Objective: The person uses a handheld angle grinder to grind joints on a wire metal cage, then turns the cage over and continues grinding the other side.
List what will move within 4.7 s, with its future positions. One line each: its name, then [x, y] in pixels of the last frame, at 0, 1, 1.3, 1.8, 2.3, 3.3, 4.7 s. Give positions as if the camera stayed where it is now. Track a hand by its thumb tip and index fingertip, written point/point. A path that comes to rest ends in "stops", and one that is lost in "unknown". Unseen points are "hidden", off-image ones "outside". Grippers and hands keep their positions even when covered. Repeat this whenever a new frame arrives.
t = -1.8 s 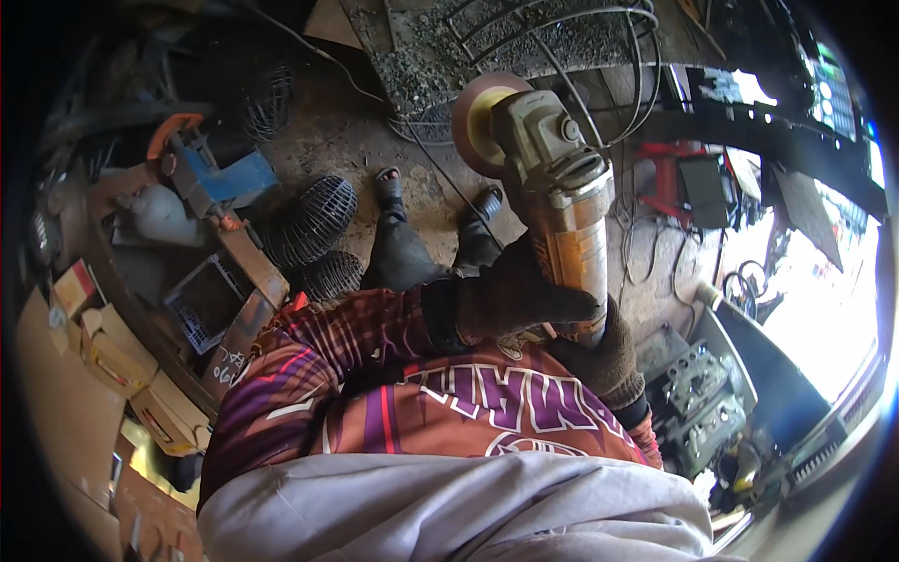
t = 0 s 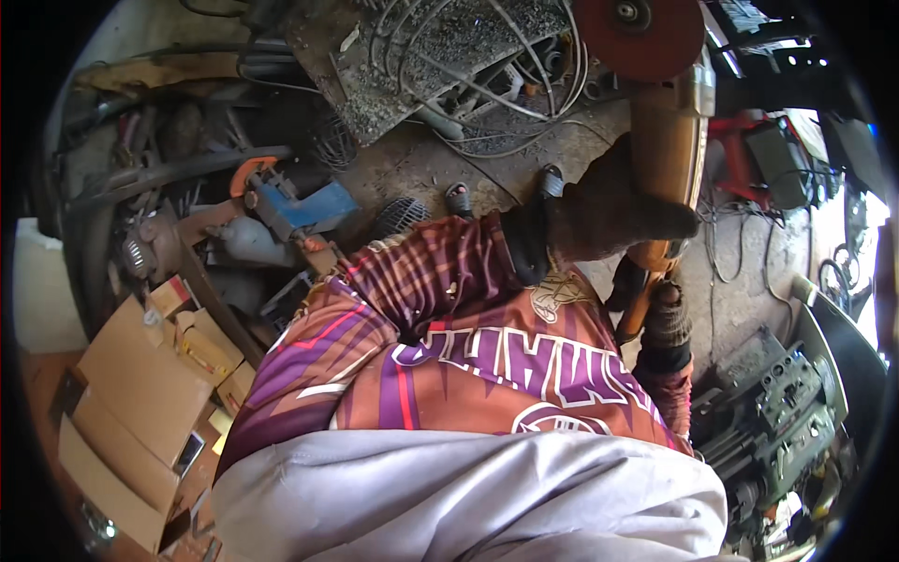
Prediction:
orange angle grinder with red disc: [666, 133] outside outside outside stops
short thin metal rod: hidden hidden hidden hidden hidden [406, 135] [420, 105]
left hand: [693, 232]/[691, 166] [557, 153]/[532, 109] [539, 157]/[516, 118] [514, 184]/[495, 157] [478, 220]/[471, 197] [422, 152]/[435, 159] [444, 119]/[457, 119]
right hand: [662, 290]/[637, 242] [645, 84]/[637, 75] [645, 50]/[636, 49] outside outside [406, 228]/[412, 180] [436, 181]/[436, 142]

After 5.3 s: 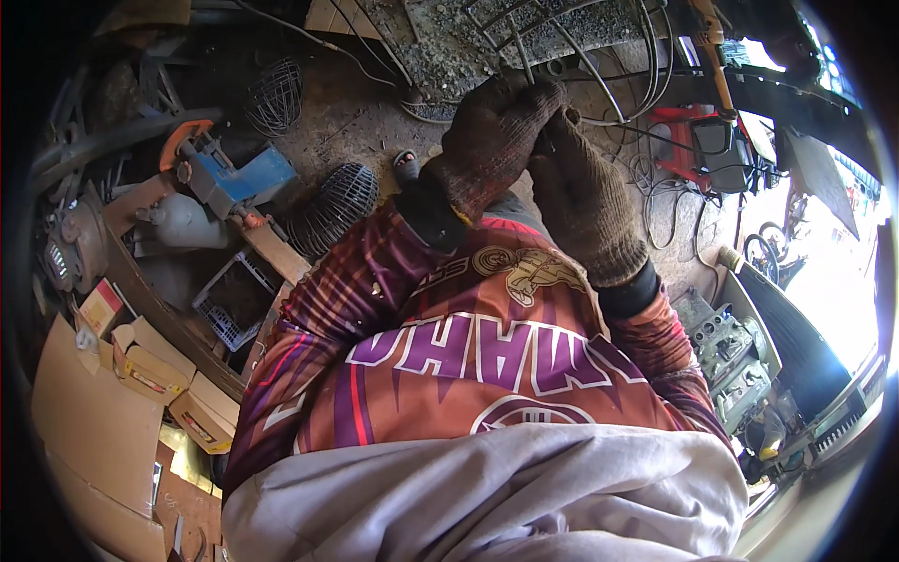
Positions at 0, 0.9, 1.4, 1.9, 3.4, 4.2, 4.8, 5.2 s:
orange angle grinder with red disc: [707, 25] [707, 25] [723, 19] [648, 183] [556, 177] [557, 171] [553, 167] [552, 163]
left hand: [552, 95]/[558, 101] [530, 160]/[524, 143] [580, 161]/[569, 142] [678, 280]/[671, 189] [589, 267]/[598, 219] [596, 263]/[597, 207] [594, 259]/[595, 200] [596, 257]/[597, 198]
right hand: [542, 164]/[540, 111] [707, 58]/[718, 52] [705, 97]/[690, 93] [613, 288]/[651, 262] [542, 317]/[576, 272] [548, 324]/[579, 268] [547, 323]/[580, 267] [548, 316]/[579, 266]

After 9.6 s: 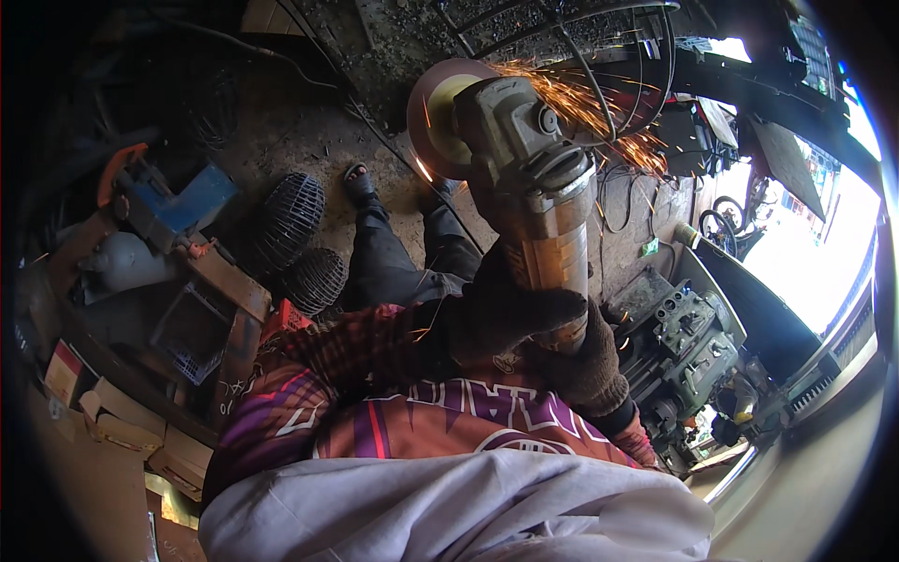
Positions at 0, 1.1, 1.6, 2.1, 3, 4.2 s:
orange angle grinder with red disc: [539, 211] [542, 209] [542, 210] [543, 208] [536, 201] [509, 205]
left hand: [580, 307]/[574, 227] [582, 309]/[574, 224] [580, 310]/[576, 228] [578, 309]/[574, 227] [576, 297]/[568, 224] [563, 312]/[564, 248]

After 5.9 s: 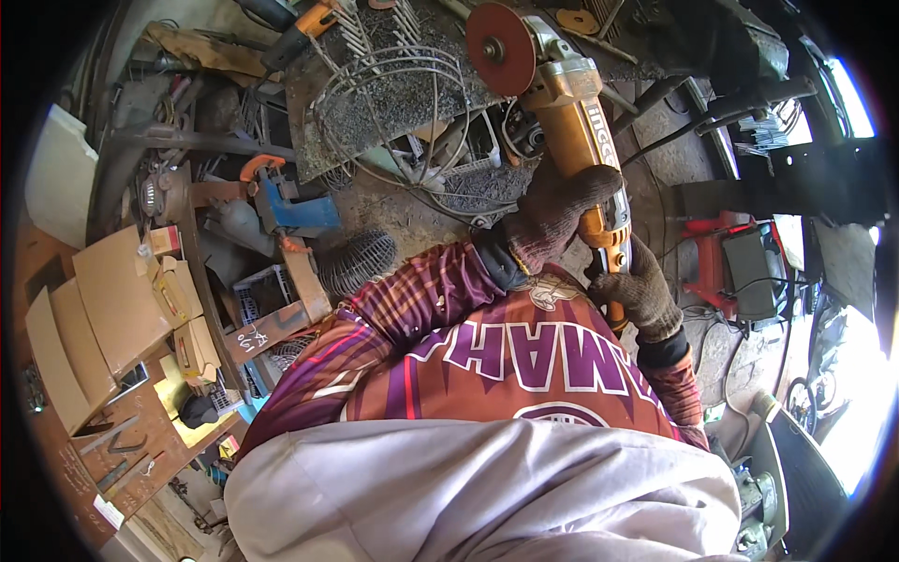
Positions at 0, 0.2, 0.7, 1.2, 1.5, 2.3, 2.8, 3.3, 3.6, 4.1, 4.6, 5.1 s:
orange angle grinder with red disc: [576, 138] [571, 109] [591, 76] [560, 42] [547, 36] [531, 30] stops
left hand: [610, 180]/[597, 149] [619, 153]/[599, 118] [604, 157]/[603, 130] [738, 266]/[750, 235] [746, 317]/[772, 267] [505, 431]/[568, 402] [381, 428]/[409, 412] [480, 230]/[491, 214] [496, 224]/[495, 205] [357, 143]/[346, 127] [300, 157]/[297, 143] [318, 166]/[319, 153]
right hand: [597, 283]/[598, 238] [592, 247]/[617, 201] [609, 204]/[607, 185] [584, 127]/[580, 121] [564, 105]/[562, 109] [580, 93]/[583, 111] [581, 90]/[581, 103] [567, 110]/[567, 106] [581, 117]/[582, 104] [576, 126]/[606, 96] [593, 116]/[616, 107] [577, 102]/[621, 78]

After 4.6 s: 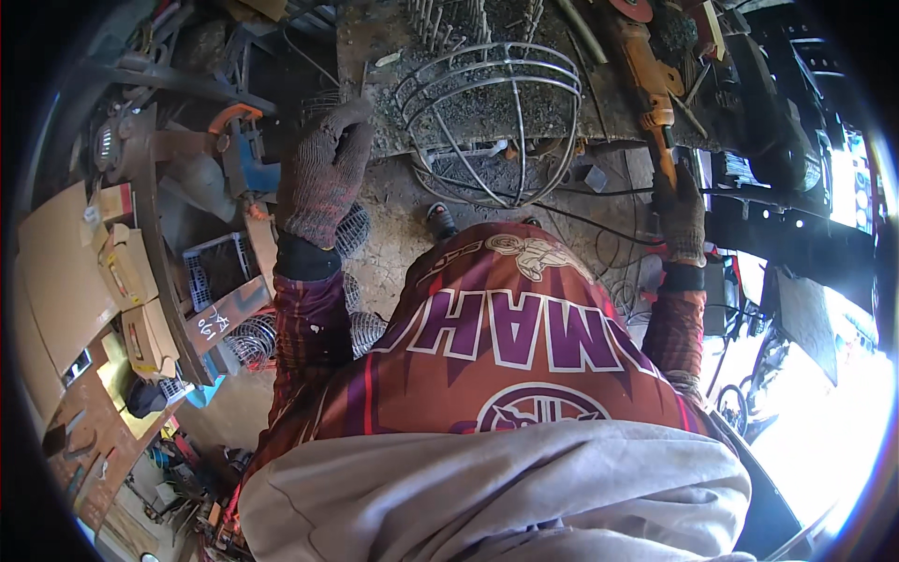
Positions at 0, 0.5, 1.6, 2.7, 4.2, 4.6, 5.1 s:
curved metal wire piece: hidden hidden hidden hidden outside outside [543, 107]
left hand: [367, 129]/[365, 108] [384, 145]/[386, 128] [580, 126]/[588, 109] outside unknown
right hand: [660, 172]/[672, 164] [666, 166]/[707, 162] [671, 118]/[675, 104] [662, 100]/[665, 88] [659, 99]/[662, 90] [668, 100]/[670, 88] [582, 126]/[579, 96]

